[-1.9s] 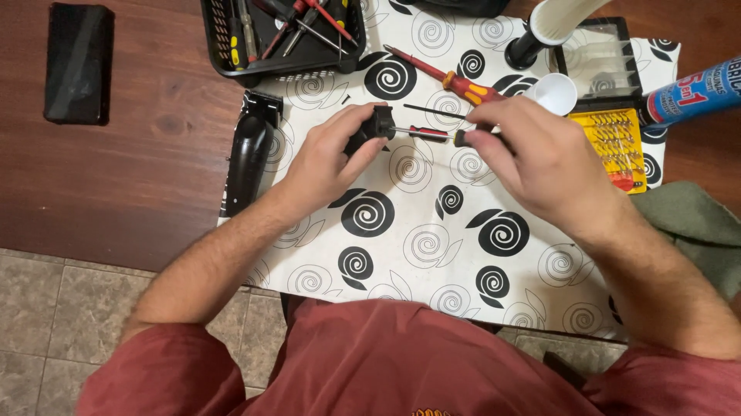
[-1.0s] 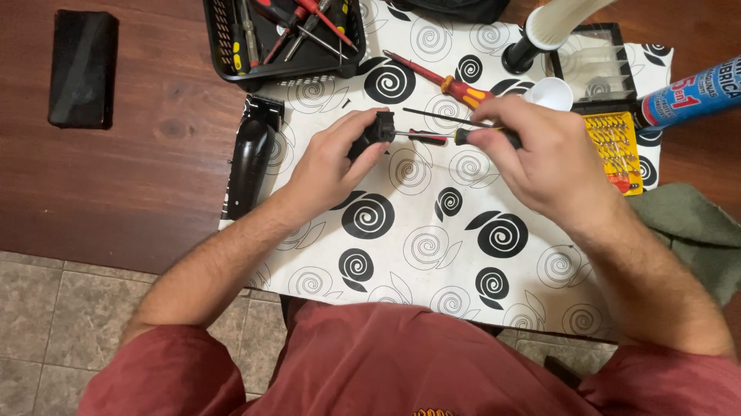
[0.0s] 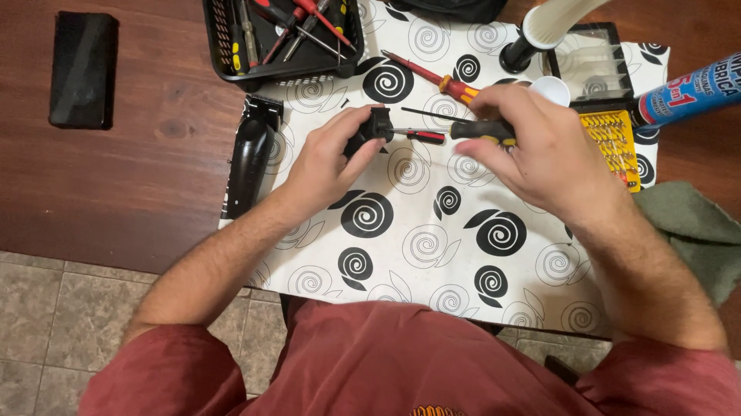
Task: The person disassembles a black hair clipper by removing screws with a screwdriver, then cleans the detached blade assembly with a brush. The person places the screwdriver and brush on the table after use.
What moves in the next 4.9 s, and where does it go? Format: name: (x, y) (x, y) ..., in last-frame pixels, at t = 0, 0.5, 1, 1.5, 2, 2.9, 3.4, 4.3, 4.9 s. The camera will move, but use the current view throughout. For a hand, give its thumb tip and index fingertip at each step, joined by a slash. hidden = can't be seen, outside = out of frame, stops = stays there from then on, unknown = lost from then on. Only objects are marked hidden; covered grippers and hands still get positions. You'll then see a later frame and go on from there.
black and yellow screwdriver: (465, 129) (465, 129) (465, 127) (464, 129) (466, 124) (484, 111) (430, 126) (427, 127) (424, 99)
slim black hair clipper body: (359, 136) (359, 136) (358, 135) (359, 136) (358, 136) (359, 137) (363, 137) (363, 139) (327, 111)
black clipper blade assembly: (381, 124) (381, 123) (380, 123) (381, 123) (379, 122) (381, 124) (383, 122) (381, 125) (345, 95)
left hand: (380, 141)/(380, 111) (380, 140)/(378, 110) (379, 140)/(379, 111) (379, 141)/(379, 112) (378, 140)/(377, 111) (377, 136)/(377, 110) (382, 138)/(382, 107) (382, 142)/(383, 103) (348, 112)/(342, 73)
right hand: (460, 146)/(478, 107) (458, 145)/(476, 103) (467, 136)/(481, 95) (484, 118)/(481, 106) (477, 118)/(489, 102) (488, 105)/(533, 80) (390, 129)/(395, 129) (398, 139)/(396, 132) (398, 104)/(396, 109)

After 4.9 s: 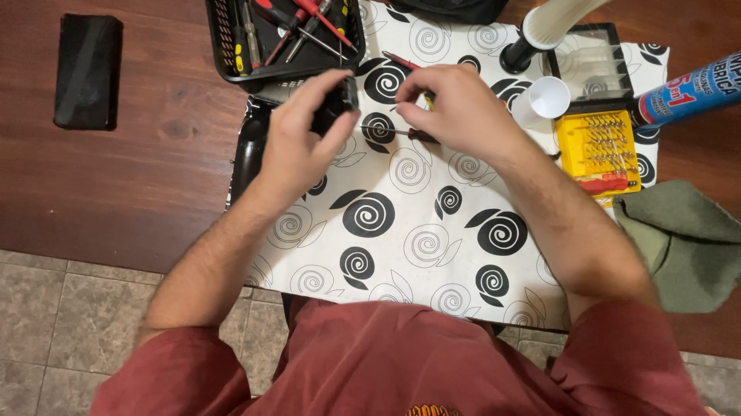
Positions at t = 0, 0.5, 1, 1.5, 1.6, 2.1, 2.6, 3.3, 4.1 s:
black and yellow screwdriver: (427, 99) (386, 91) (439, 119) (470, 130) (475, 131) (500, 138) (501, 142) (505, 144) (528, 146)
slim black hair clipper body: (331, 111) (330, 113) (371, 141) (369, 145) (370, 147) (376, 148) (375, 151) (354, 143) hidden
black clipper blade assembly: (350, 95) (348, 99) (398, 128) (430, 139) (434, 140) (458, 147) (458, 150) (464, 152) (486, 149)
red and yellow screwdriver: (405, 62) (405, 62) (405, 62) (405, 62) (405, 62) (405, 62) (405, 62) (405, 62) (453, 70)
small red and black screwdriver: (415, 134) (415, 134) (415, 134) (415, 134) (415, 134) (415, 134) (415, 134) (415, 134) (450, 99)
left hand: (352, 112)/(347, 73) (348, 116)/(347, 80) (388, 149)/(393, 108) (383, 161)/(373, 123) (382, 159)/(372, 126) (395, 170)/(390, 131) (386, 174)/(386, 138) (352, 158)/(359, 132) (441, 115)/(435, 86)
right hand: (402, 104)/(400, 109) (361, 106)/(362, 96) (407, 138)/(392, 115) (437, 157)/(423, 122) (447, 157)/(432, 123) (471, 166)/(460, 132) (471, 168)/(459, 134) (476, 169)/(464, 133) (493, 167)/(482, 133)

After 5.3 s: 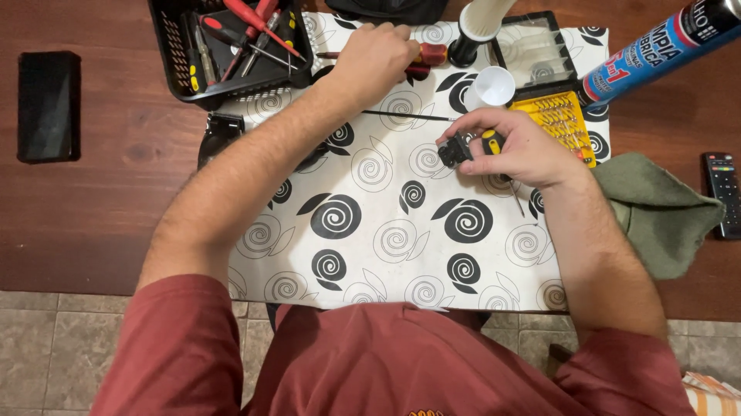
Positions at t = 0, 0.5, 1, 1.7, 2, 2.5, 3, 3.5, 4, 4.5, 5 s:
black and yellow screwdriver: (493, 146) (522, 133) (491, 143) (460, 154) (451, 162) (463, 157) (497, 155) (464, 134) stops
black clipper blade assembly: (454, 150) (482, 135) (452, 143) (424, 152) (412, 158) (398, 157) (390, 154) (387, 155) stops
red and yellow screwdriver: (419, 53) (383, 59) stops
small red and black screwdriver: (415, 68) (401, 75) stops
thin black paintbrush: (408, 116) (418, 116) (386, 84) stops
left hand: (399, 74)/(403, 60) (384, 101)/(373, 107) (400, 139)/(412, 95) (427, 191)/(416, 132) (412, 176)/(404, 142) (392, 168)/(397, 141) (384, 167)/(390, 142) (381, 168)/(386, 142) (375, 167)/(383, 140) stops
right hand: (459, 172)/(448, 137) (483, 158)/(478, 119) (457, 163)/(448, 127) (427, 170)/(421, 128) (420, 177)/(416, 138) (437, 180)/(431, 139) (480, 179)/(468, 147) (456, 137)/(481, 120) (466, 127)/(491, 114) (459, 130)/(484, 118) (459, 128)/(482, 118)

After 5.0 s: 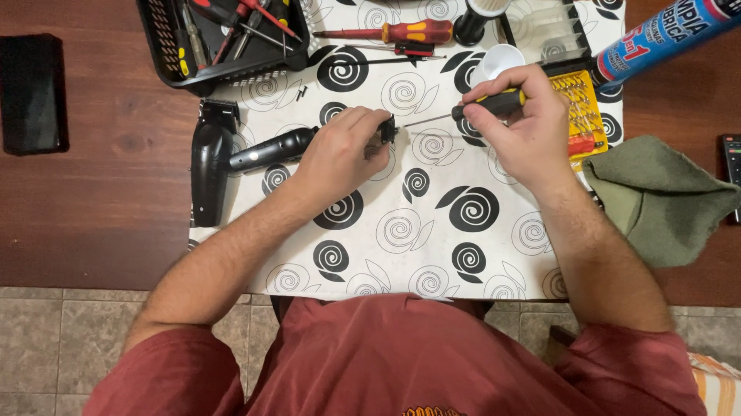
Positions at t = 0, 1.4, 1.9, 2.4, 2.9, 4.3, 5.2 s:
black and yellow screwdriver: (472, 109) (468, 110) (486, 104) (548, 85) (504, 172) (502, 179) (502, 179)
black clipper blade assembly: (388, 131) (386, 128) (386, 128) (389, 130) (392, 129) (390, 133) (412, 118)
left hand: (383, 145)/(386, 117) (383, 143)/(386, 116) (381, 141)/(385, 116) (386, 144)/(388, 116) (390, 142)/(392, 115) (388, 146)/(390, 120) (408, 137)/(412, 105)
right hand: (468, 105)/(494, 94) (465, 108)/(493, 93) (484, 96)/(507, 87) (517, 80)/(552, 69) (506, 185)/(524, 180) (608, 15)/(595, 15) (496, 91)/(502, 59)

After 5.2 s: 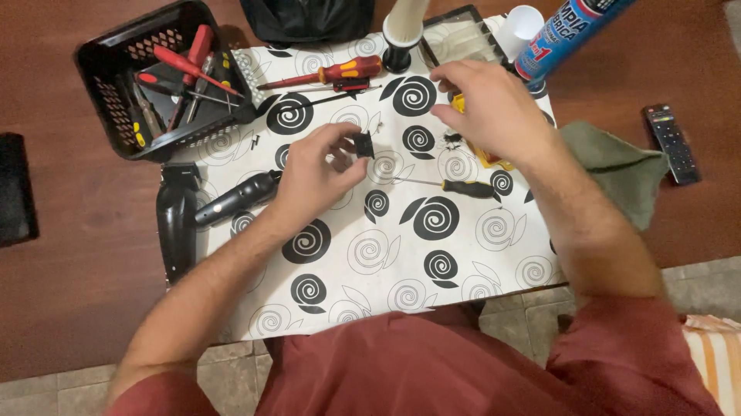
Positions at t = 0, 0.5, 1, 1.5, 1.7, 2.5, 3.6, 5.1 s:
black clipper blade assembly: (364, 144) (358, 147) (356, 144) (358, 156) (358, 159) (365, 165) (363, 160) (359, 161)
black-handled brush with white bristles: (402, 32) (398, 34) (430, 87) (425, 135) (422, 146) (429, 130) (438, 132) (420, 142)
left hand: (364, 161)/(361, 133) (363, 161)/(352, 138) (360, 161)/(354, 126) (363, 172)/(357, 142) (365, 177)/(361, 145) stops
right hand: (435, 107)/(434, 78) (389, 63)/(402, 29) (457, 104)/(454, 77) (455, 133)/(454, 114) (451, 138)/(447, 124) (458, 124)/(457, 110) (463, 122)/(462, 113) (447, 135)/(445, 120)

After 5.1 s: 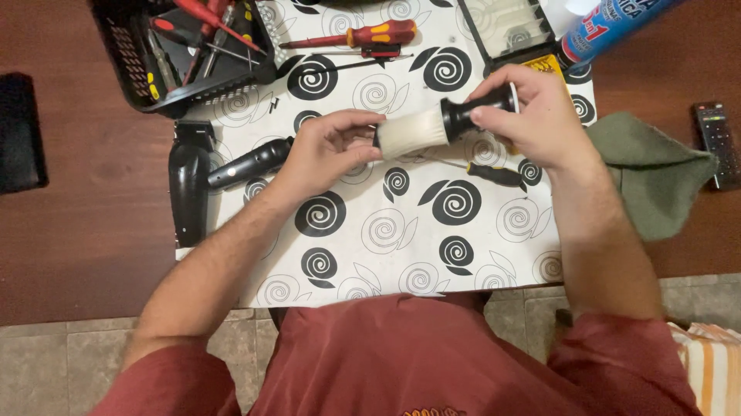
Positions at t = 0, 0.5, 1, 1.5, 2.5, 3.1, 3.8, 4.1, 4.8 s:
black-handled brush with white bristles: (446, 121) (466, 107) (447, 123) (467, 98) (461, 116) (456, 117) (454, 113) (456, 116) (445, 128)
right hand: (474, 116)/(475, 99) (496, 101)/(499, 85) (477, 116)/(478, 100) (501, 100)/(512, 66) (486, 122)/(500, 91) (483, 120)/(497, 89) (487, 100)/(503, 76) (489, 102)/(505, 79) (471, 121)/(494, 96)

